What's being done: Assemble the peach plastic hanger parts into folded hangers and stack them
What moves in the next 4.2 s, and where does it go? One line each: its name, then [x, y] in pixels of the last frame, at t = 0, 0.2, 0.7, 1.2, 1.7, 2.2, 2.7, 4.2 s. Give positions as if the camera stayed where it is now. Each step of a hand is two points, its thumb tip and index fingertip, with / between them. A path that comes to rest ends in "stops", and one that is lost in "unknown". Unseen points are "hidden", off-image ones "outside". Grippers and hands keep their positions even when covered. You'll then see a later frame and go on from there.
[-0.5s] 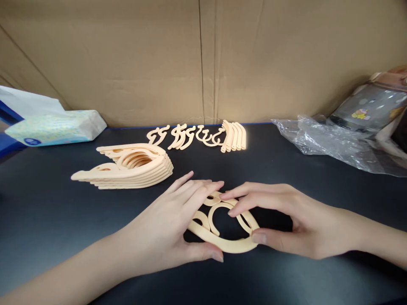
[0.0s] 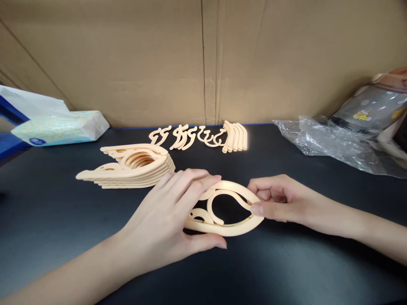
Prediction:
folded peach plastic hanger: [211, 208] [212, 206] [212, 204] [217, 218] [115, 133] [119, 155] stops
left hand: [224, 237]/[219, 180] [220, 232]/[220, 181] [217, 223]/[220, 181] [216, 235]/[230, 187] [118, 145]/[117, 111] [121, 163]/[126, 133] [123, 164]/[129, 135] [123, 178]/[126, 135]
right hand: [247, 214]/[259, 217] [247, 207]/[258, 212] [246, 203]/[254, 210] [256, 163]/[246, 181] [251, 178]/[245, 189] [250, 181]/[246, 192] stops

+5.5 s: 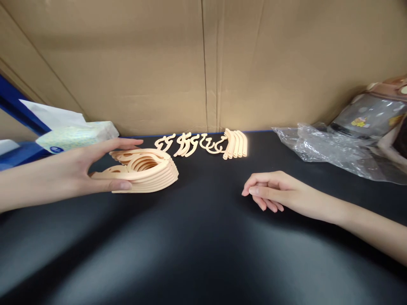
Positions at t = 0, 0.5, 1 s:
left hand: [135, 180]/[136, 146] [143, 171]/[143, 136] [217, 224]/[234, 204]

